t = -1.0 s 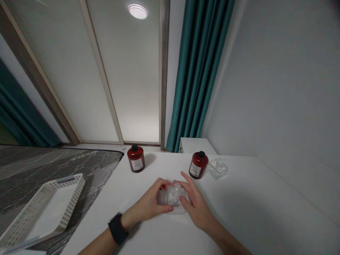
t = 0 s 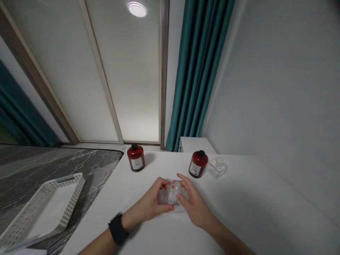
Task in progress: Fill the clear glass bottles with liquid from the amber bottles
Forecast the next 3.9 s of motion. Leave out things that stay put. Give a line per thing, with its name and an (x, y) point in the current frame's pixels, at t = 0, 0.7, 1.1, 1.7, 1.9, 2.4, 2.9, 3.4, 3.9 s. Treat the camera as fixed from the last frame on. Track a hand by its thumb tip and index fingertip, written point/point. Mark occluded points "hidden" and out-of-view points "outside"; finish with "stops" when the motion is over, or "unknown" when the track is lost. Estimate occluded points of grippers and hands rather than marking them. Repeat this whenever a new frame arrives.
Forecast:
amber bottle with white label: (136, 159) (136, 159) (136, 159) (136, 159) (136, 159) (136, 159) (137, 161) (135, 155) (128, 147)
left hand: (172, 207)/(171, 187) (172, 207)/(171, 188) (174, 206)/(170, 189) (172, 205)/(172, 185) (169, 203)/(171, 182) (136, 169)/(130, 161) (128, 170)/(130, 169) (125, 170)/(129, 167) (126, 172)/(130, 166)
right hand: (177, 195)/(176, 175) (177, 195)/(175, 176) (176, 199)/(176, 179) (177, 204)/(178, 175) (181, 207)/(180, 176) (178, 206)/(177, 178) (152, 171)/(151, 156) (136, 166)/(136, 154) (129, 159)/(131, 148)

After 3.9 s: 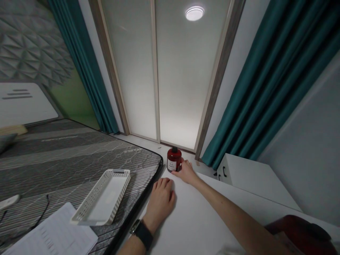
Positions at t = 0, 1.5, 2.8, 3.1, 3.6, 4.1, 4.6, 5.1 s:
clear square glass bottle: outside outside (194, 201) (193, 196) (215, 199) (218, 200) stops
white pump top: outside outside (194, 191) (193, 185) (216, 186) stops
amber bottle with white label: (299, 237) (299, 237) (299, 237) (299, 237) (299, 237) (297, 239) outside outside
black screw cap: (318, 232) (318, 232) (318, 232) (318, 232) (318, 232) (308, 221) (238, 251) outside
left hand: (171, 192)/(175, 185) (173, 191)/(178, 188) (203, 241)/(204, 251) (203, 242)/(203, 253) (209, 246)/outside outside outside/(236, 233) outside/(236, 245)
right hand: (172, 172)/(175, 160) (194, 189)/(189, 180) (199, 219)/(198, 192) (197, 210)/(197, 185) (228, 218)/(226, 195) (302, 239)/(325, 219) outside/(256, 243) outside

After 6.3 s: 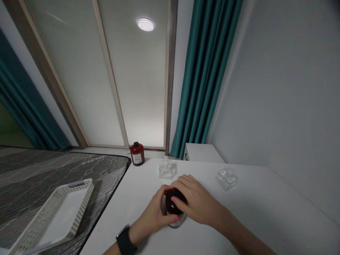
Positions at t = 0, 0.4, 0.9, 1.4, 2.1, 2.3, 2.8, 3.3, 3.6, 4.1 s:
amber bottle with white label: (175, 208) (175, 208) (176, 206) (172, 200) (173, 200) (173, 199) (173, 199) (172, 198) (168, 190) (167, 189)
black screw cap: (176, 196) (176, 195) (186, 185) (197, 186) (195, 182) stops
clear square glass bottle: (227, 179) (227, 179) (227, 179) (227, 179) (227, 179) (227, 179) (228, 176) (222, 178) (208, 191) (187, 216)
white pump top: (229, 172) (229, 172) (229, 172) (229, 172) (229, 172) (229, 171) (228, 170) (222, 169) (207, 181) (186, 206)
left hand: (179, 219)/(176, 190) (179, 218)/(175, 192) (177, 216)/(174, 188) (172, 207)/(170, 183) (173, 206)/(171, 183) (171, 206)/(171, 183) (171, 203)/(170, 182) (171, 204)/(169, 181) (167, 195)/(164, 175) (167, 196)/(163, 174)
right hand: (178, 199)/(170, 193) (178, 197)/(171, 196) (188, 188)/(183, 184) (197, 187)/(196, 187) (199, 184)/(195, 174) (213, 178)/(216, 167) (220, 175)/(231, 167) (215, 177)/(221, 168) (202, 198)/(202, 178) (186, 232)/(181, 202)

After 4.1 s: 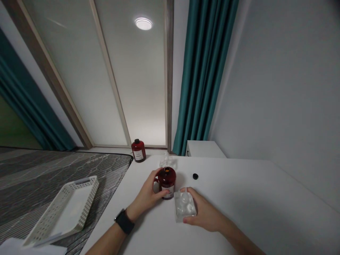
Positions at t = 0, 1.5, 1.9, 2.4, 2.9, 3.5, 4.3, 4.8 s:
clear square glass bottle: (185, 206) (181, 211) (181, 208) (179, 209) (178, 210) (179, 210) stops
white pump top: (185, 198) (181, 201) (180, 199) (180, 201) stops
left hand: (167, 190)/(164, 169) (181, 206)/(184, 198) (183, 205)/(181, 203) (175, 221)/(175, 194) (177, 222)/(175, 197) (177, 224)/(175, 199) (178, 231)/(174, 201) (173, 228)/(172, 201)
right hand: (185, 222)/(181, 195) (185, 223)/(179, 192) (184, 224)/(179, 196) (181, 213)/(182, 190) (182, 213)/(179, 184) (183, 209)/(181, 183) (182, 214)/(181, 184) (180, 213)/(179, 183)

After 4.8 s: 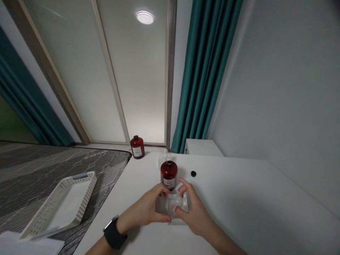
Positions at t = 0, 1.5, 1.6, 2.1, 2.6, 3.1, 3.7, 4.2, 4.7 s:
white pump top: (178, 200) (178, 199) (179, 199) (178, 197) (177, 197) (177, 197) (177, 194) (178, 197) (186, 187)
left hand: (170, 223)/(170, 197) (172, 221)/(171, 197) (172, 221)/(171, 197) (171, 219)/(171, 195) (169, 216)/(171, 194) stops
right hand: (178, 208)/(178, 180) (177, 205)/(176, 179) (179, 205)/(176, 179) (174, 206)/(169, 177) (176, 209)/(173, 182) (178, 202)/(182, 175) (177, 200)/(174, 192) (176, 199)/(172, 196) (185, 188)/(183, 183)

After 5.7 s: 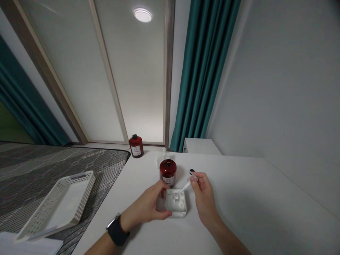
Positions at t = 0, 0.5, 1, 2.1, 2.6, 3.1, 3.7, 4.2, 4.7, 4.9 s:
white pump top: (190, 182) (191, 182) (195, 178) (206, 172) (207, 173) (206, 172) (208, 174) (208, 172) (204, 170) (204, 170)
left hand: (168, 214)/(170, 193) (169, 214)/(169, 193) (168, 213)/(170, 193) (167, 211)/(170, 192) (167, 211)/(170, 192) (168, 211)/(170, 192) (167, 211)/(170, 192) (167, 211)/(170, 192) (171, 215)/(171, 192) (163, 190)/(165, 180)
right hand: (192, 176)/(193, 175) (195, 175)/(195, 176) (198, 172)/(196, 172) (207, 175)/(204, 166) (206, 176)/(204, 165) (205, 177)/(204, 165) (206, 177)/(205, 173) (206, 175)/(204, 169) (178, 219)/(176, 189) (178, 218)/(174, 191)

